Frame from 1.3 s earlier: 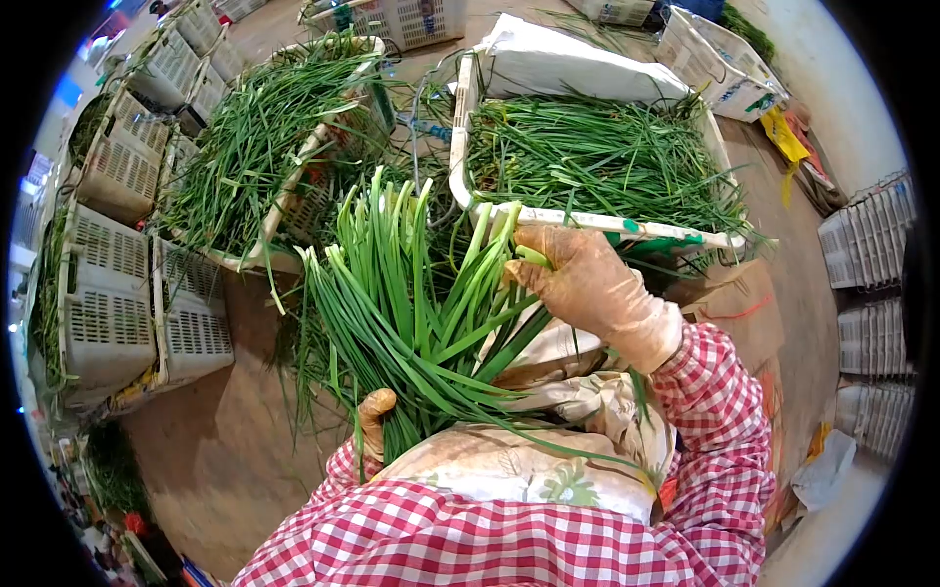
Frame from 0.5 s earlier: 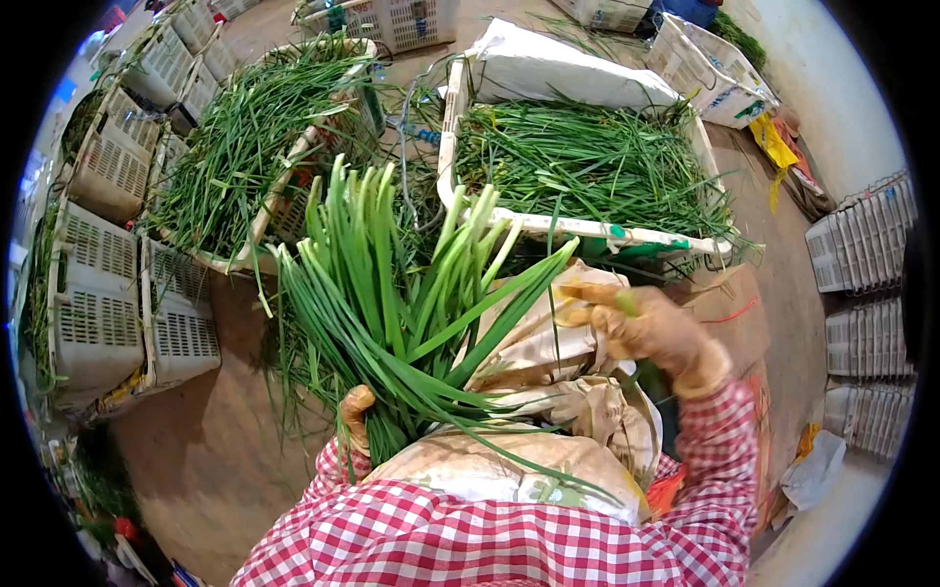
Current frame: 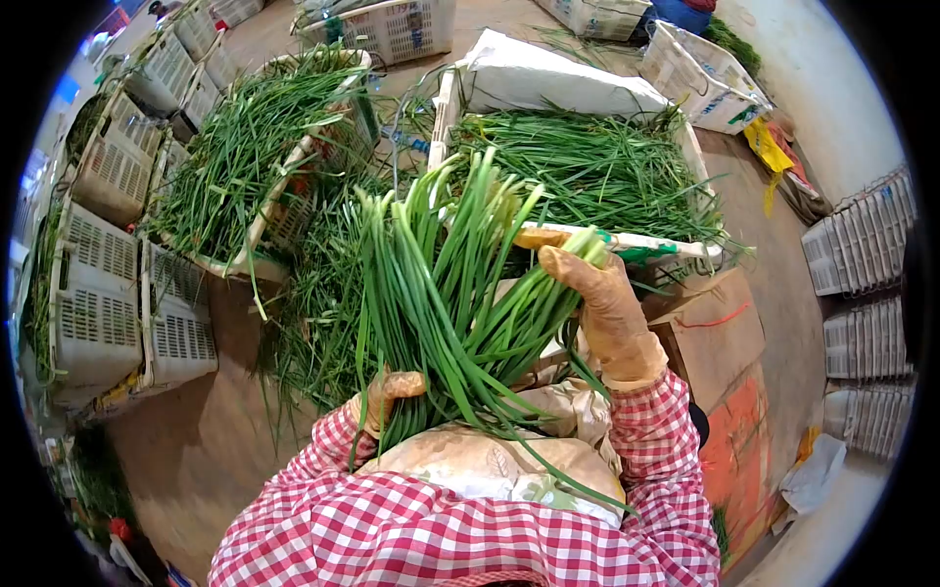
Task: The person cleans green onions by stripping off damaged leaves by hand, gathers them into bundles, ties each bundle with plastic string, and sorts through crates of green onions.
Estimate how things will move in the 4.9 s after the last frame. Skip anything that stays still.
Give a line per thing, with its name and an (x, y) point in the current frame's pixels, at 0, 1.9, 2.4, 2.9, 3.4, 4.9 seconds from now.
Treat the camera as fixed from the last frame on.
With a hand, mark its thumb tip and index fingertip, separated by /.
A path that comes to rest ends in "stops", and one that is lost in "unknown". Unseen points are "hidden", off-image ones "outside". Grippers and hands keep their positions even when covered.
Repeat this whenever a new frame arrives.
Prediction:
large bunch of green onions: (433, 301) (466, 287) (516, 299) (581, 313) (541, 325) (481, 364)
small bunch of green onions: (536, 308) (867, 340) (745, 351) (737, 350) stops
left hand: (409, 379)/(445, 369) (448, 370)/(464, 353) (513, 387)/(485, 310) (542, 388)/(530, 306) (481, 388)/(498, 348) (441, 429)/(458, 384)
right hand: (556, 254)/(532, 240) (867, 320)/(875, 314) (709, 294)/(720, 291) (600, 279)/(554, 264) (558, 277)/(484, 263) (602, 273)/(581, 236)

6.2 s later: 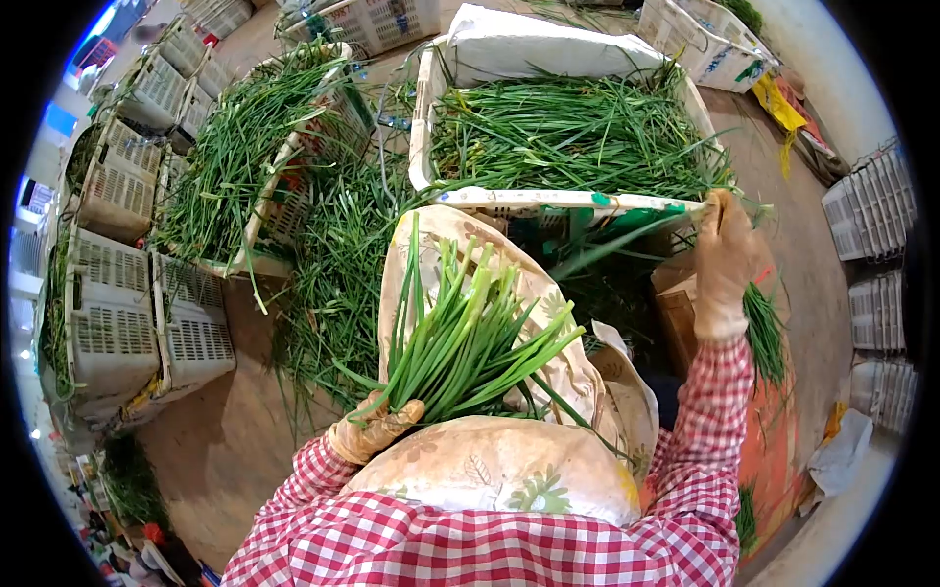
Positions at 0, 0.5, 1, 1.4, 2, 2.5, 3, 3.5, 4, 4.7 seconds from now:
large bunch of green onions: (458, 340) (459, 340) (448, 341) (549, 297) (534, 347) (477, 332) (469, 330) (465, 333) (458, 334) (454, 332)
left hand: (407, 414)/(409, 394) (410, 409)/(415, 381) (417, 404)/(417, 376) (491, 367)/(495, 305) (457, 388)/(490, 343) (417, 371)/(453, 343) (390, 383)/(436, 348) (368, 383)/(428, 363) (370, 380)/(428, 364) (391, 392)/(433, 347)
right hand: (700, 203)/(702, 196) (585, 226)/(583, 233) (623, 301)/(600, 300) (532, 283)/(501, 256) (593, 219)/(531, 211) (598, 287)/(594, 254) (576, 303)/(567, 302) (601, 268)/(585, 245) (564, 286)/(564, 288) (533, 295)/(547, 272)

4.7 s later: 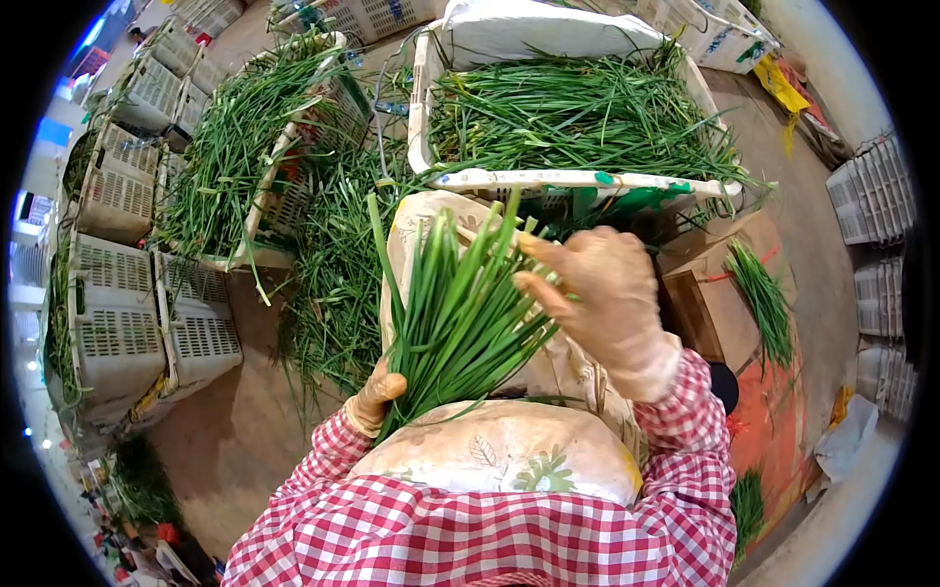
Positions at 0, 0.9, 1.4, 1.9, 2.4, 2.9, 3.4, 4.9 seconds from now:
large bunch of green onions: (458, 316) (471, 270) (612, 193) (588, 294) (606, 296) (628, 305) (622, 320) (616, 348)
left hand: (396, 379)/(437, 332) (453, 310)/(461, 286) (578, 372)/(580, 266) (538, 254)/(579, 219) (635, 268)/(657, 206) (638, 252)/(673, 231) (633, 229)/(665, 211) (627, 247)/(632, 247)
right hand: (538, 275)/(551, 251) (514, 332)/(506, 295) (595, 208)/(580, 194) (599, 353)/(561, 329) (689, 182)/(648, 130) (601, 180)/(574, 146) (696, 186)/(664, 170) (627, 260)/(625, 260)

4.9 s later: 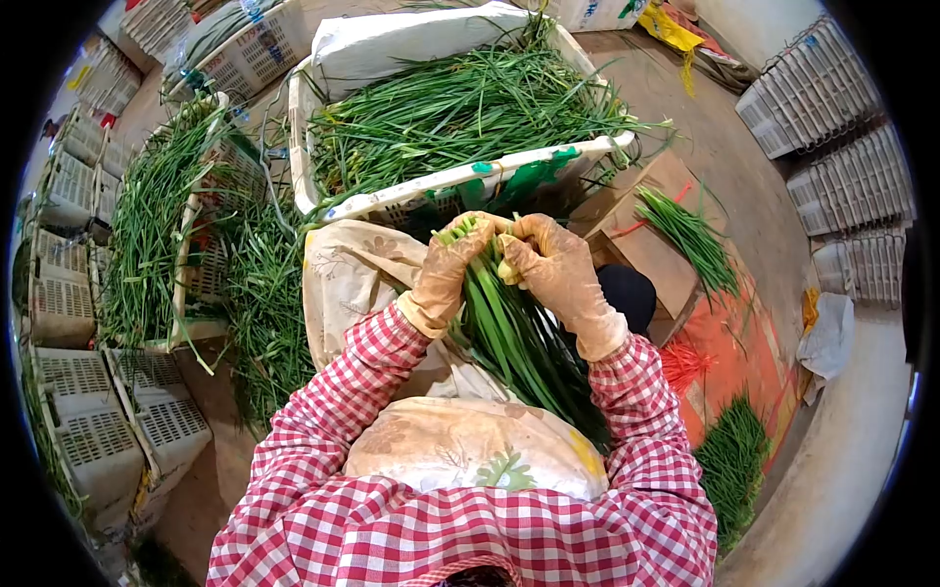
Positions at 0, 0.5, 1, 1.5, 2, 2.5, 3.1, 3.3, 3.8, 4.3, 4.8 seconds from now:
large bunch of green onions: (514, 330) (509, 326) (349, 273) (247, 252) (450, 218) (563, 157) (759, 194) (714, 240) (682, 233) (686, 224) (677, 214)
left hand: (495, 230)/(505, 228) (499, 246)/(500, 236) (232, 193)/(242, 174) (157, 137)/(184, 92) (570, 322)/(572, 307) (604, 148)/(606, 81) (686, 103)/(658, 45) (538, 167)/(526, 140) (481, 168)/(463, 136) (481, 165)/(461, 135) (421, 167)/(407, 140)
right hand: (503, 242)/(504, 242) (521, 236)/(518, 239) (579, 237)/(586, 241) (579, 272)/(593, 256) (539, 327)/(538, 293) (472, 255)/(561, 58) (748, 202)/(754, 163) (716, 241)/(714, 217) (666, 254)/(678, 203) (678, 240)/(699, 207) (654, 213)/(686, 191)

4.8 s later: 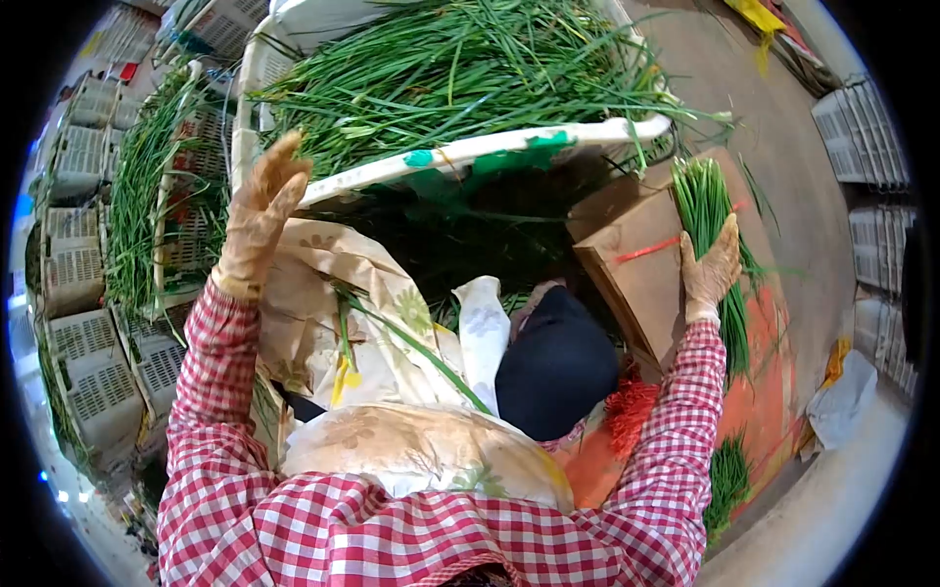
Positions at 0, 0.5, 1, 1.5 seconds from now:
left hand: (313, 178)/(307, 137) (513, 288)/(523, 244) (491, 296)/(500, 255) (444, 262)/(447, 256)

